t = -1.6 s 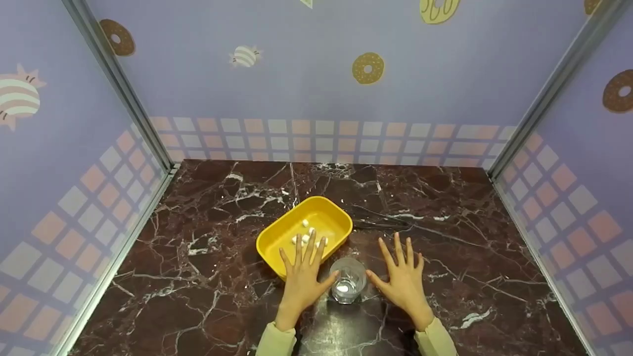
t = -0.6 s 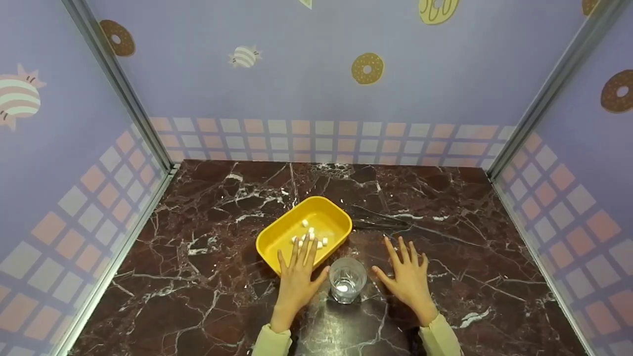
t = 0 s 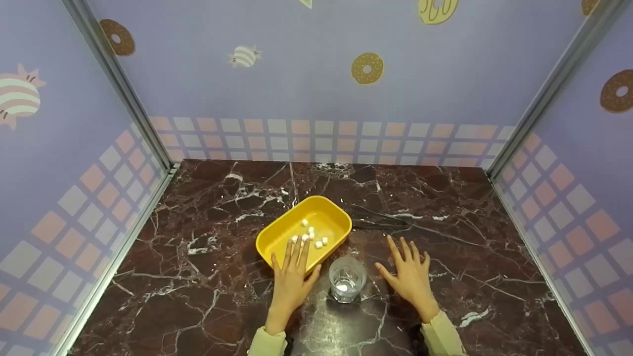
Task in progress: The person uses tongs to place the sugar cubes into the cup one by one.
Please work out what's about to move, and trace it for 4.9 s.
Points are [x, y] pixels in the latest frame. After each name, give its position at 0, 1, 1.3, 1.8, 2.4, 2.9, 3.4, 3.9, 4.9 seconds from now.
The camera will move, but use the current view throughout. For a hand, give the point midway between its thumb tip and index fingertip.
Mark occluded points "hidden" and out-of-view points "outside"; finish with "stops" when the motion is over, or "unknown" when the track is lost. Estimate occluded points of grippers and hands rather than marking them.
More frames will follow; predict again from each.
left hand: [311, 248] [290, 248] [283, 247] [278, 247] [277, 250] [278, 251] stops

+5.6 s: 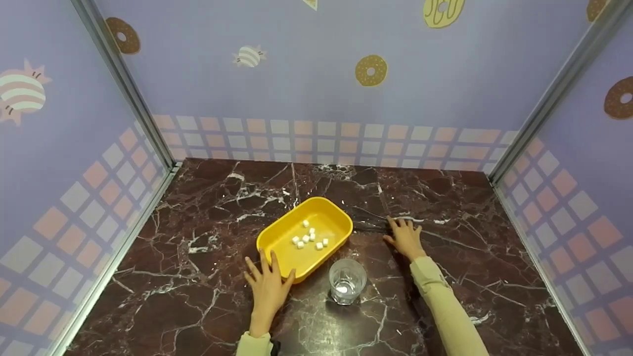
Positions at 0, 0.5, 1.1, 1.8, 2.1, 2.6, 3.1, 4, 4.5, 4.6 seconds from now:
metal tongs: [380, 222] [378, 223] [375, 224] [375, 224] [374, 225] [373, 227] [374, 227] [379, 217] [365, 211] [361, 210]
right hand: [382, 222] [379, 223] [379, 227] [380, 230] [381, 229] [372, 226] [375, 227] [382, 221] [367, 213] [364, 212]

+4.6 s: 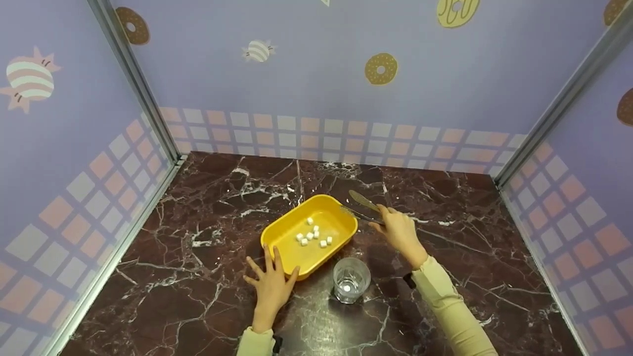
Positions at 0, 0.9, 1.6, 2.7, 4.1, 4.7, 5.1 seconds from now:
metal tongs: [368, 210] [341, 214] [338, 219] [341, 231] [341, 230] [346, 225] [350, 221]
right hand: [370, 211] [344, 213] [340, 217] [348, 228] [348, 226] [354, 224] [357, 222]

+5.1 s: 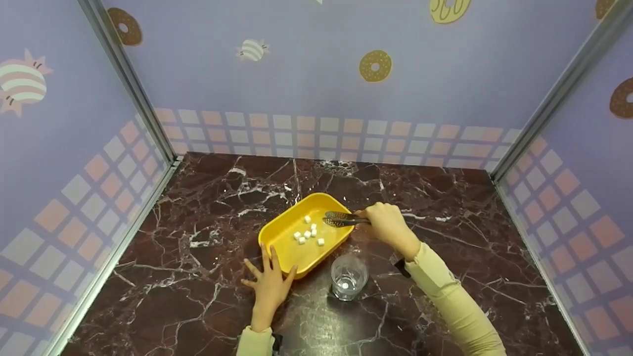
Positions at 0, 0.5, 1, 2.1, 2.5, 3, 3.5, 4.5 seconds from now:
metal tongs: [347, 219] [358, 224] [367, 243] [370, 264] [370, 261] [366, 245] [356, 227] [347, 209]
right hand: [354, 219] [364, 224] [374, 241] [376, 262] [376, 260] [372, 243] [362, 226] [352, 207]

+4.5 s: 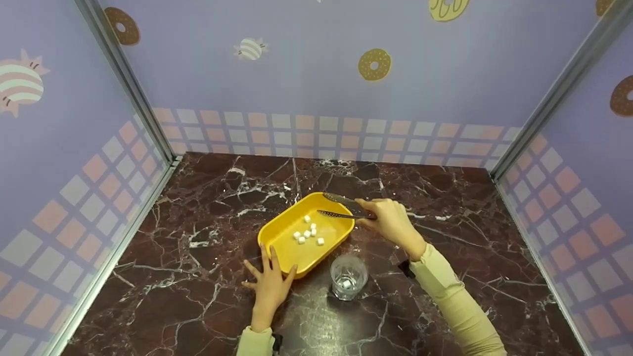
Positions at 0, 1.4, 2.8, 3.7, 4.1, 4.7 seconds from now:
metal tongs: [346, 209] [334, 217] [331, 235] [333, 234] [336, 230] [344, 223]
right hand: [351, 207] [335, 214] [338, 230] [339, 232] [341, 229] [350, 223]

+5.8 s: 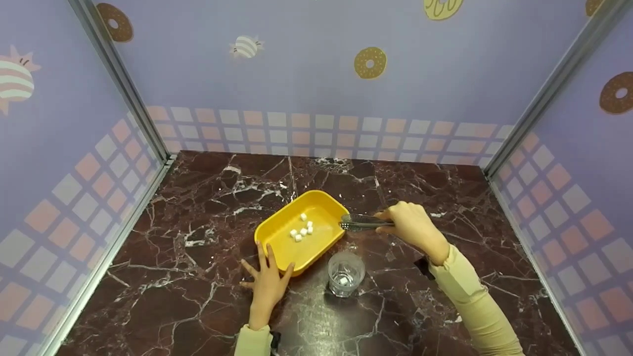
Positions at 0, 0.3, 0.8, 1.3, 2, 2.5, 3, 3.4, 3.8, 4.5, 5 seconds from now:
metal tongs: [367, 222] [370, 229] [369, 247] [365, 256] [368, 254] [367, 252] [366, 240] [363, 230] [355, 220] [341, 208] [331, 206]
right hand: [371, 221] [374, 228] [374, 245] [371, 253] [372, 251] [372, 249] [370, 239] [368, 228] [360, 219] [346, 207] [335, 205]

